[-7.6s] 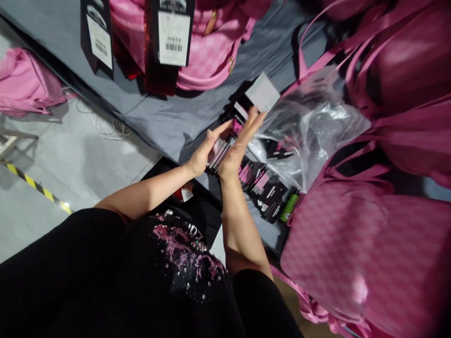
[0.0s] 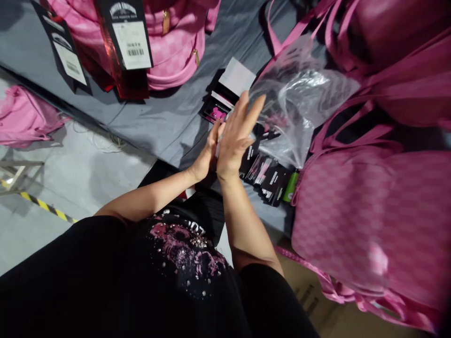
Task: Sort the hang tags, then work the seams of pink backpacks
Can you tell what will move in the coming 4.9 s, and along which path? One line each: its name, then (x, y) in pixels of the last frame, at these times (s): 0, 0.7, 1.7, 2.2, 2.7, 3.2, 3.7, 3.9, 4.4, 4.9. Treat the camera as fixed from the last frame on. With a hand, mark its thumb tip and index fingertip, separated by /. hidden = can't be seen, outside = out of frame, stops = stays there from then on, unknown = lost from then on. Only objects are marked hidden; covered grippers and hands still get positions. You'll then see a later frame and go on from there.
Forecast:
clear plastic bag: (303, 101) (303, 101) (303, 101) (303, 101) (303, 101) (303, 101) (303, 101) (303, 101) (317, 103) (334, 98)
stack of black and pink hang tags: (220, 150) (220, 161) (214, 160) (211, 158) (213, 153) (221, 159) (234, 172) (240, 168) stops
bunch of black hang tags: (272, 180) (272, 180) (272, 180) (272, 180) (272, 180) (272, 180) (273, 179) (274, 178) (274, 171) (289, 184)
left hand: (207, 134)/(219, 119) (196, 145)/(207, 131) (202, 156)/(199, 127) (201, 157)/(197, 127) (201, 158)/(200, 127) (201, 156)/(204, 128) (243, 169)/(245, 135) (244, 197)/(271, 175) (257, 143)/(279, 116) (309, 101)/(298, 104)
right hand: (249, 124)/(262, 87) (287, 139)/(288, 85) (241, 145)/(255, 94) (236, 137)/(244, 94) unknown

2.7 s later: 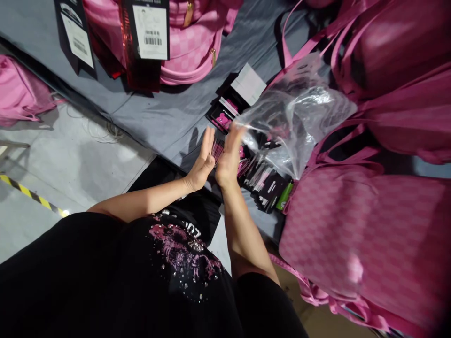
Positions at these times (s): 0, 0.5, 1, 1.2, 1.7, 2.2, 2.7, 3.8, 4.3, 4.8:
clear plastic bag: (297, 111) (297, 111) (297, 111) (297, 111) (323, 116) (340, 113) (358, 106) (325, 126) (322, 116) (301, 122)
stack of black and pink hang tags: (219, 154) (225, 161) (237, 175) (243, 172) (243, 172) (243, 172) (243, 172) (254, 176) (266, 176) (243, 171)
bunch of black hang tags: (267, 185) (267, 185) (271, 185) (272, 184) (272, 178) (289, 192) hidden hidden hidden hidden
left hand: (208, 158)/(208, 126) (208, 156)/(213, 128) (248, 173)/(254, 140) (243, 200)/(273, 181) (262, 149)/(287, 125) (319, 114)/(308, 115) (339, 117)/(327, 117) (241, 168)/(248, 147) (281, 154)/(291, 138) (232, 149)/(236, 133)

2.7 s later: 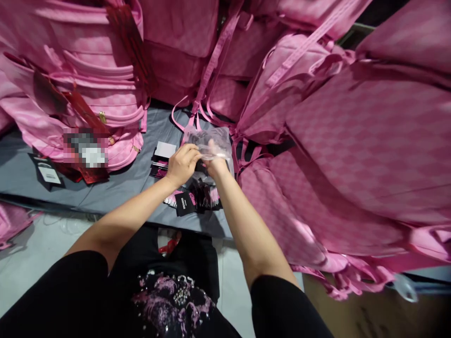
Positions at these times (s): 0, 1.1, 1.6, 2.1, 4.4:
clear plastic bag: (209, 146) (206, 158) (207, 153) (206, 158) (206, 158)
stack of black and pink hang tags: (185, 202) (193, 201) (198, 197) (184, 201) (206, 201)
left hand: (200, 155)/(200, 155) (183, 200)/(180, 185) (195, 181)/(197, 170) (170, 191)/(169, 180) (207, 206)/(191, 189)

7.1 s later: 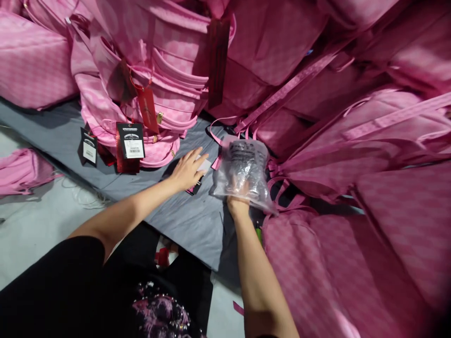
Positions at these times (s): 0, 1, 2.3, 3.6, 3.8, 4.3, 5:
stack of white-backed hang tags: (199, 175) (196, 170) (202, 171) (203, 172) (205, 178) (202, 210) (205, 212)
left hand: (204, 173)/(208, 158) (207, 164)/(206, 158) (198, 185)/(205, 155) (194, 192)/(204, 159) (199, 201)/(205, 168) (202, 214)/(199, 190) (207, 207)/(212, 198)
right hand: (228, 189)/(231, 178) (198, 184)/(197, 174) (208, 186)/(204, 182) (218, 169)/(213, 162) (219, 175)/(213, 168) (215, 209)/(220, 198) (219, 218)/(221, 208)

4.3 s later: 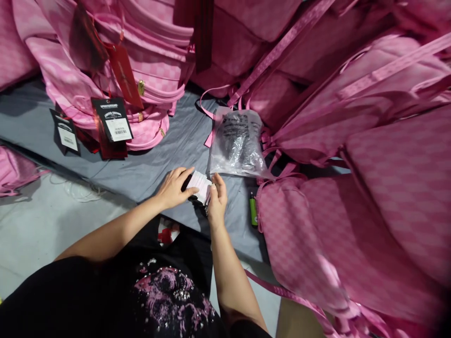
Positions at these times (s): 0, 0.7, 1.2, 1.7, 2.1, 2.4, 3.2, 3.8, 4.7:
stack of white-backed hang tags: (199, 187) (203, 188) (204, 191) (207, 193) (207, 192) (200, 190) (199, 190) (199, 191) (197, 189)
left hand: (199, 190)/(194, 167) (204, 182)/(208, 173) (205, 187)/(206, 171) (213, 180)/(214, 182) (197, 173)/(207, 170) (190, 176)/(200, 170) (182, 175)/(191, 165) (188, 177)/(198, 168) (182, 179)/(187, 163)
right hand: (212, 185)/(216, 174) (216, 192)/(218, 183) (216, 194)/(221, 182) (223, 192)/(224, 183) (225, 197)/(228, 183) (211, 193)/(220, 178) (237, 192)/(229, 175) (225, 191)/(218, 174) (227, 167)/(221, 145)

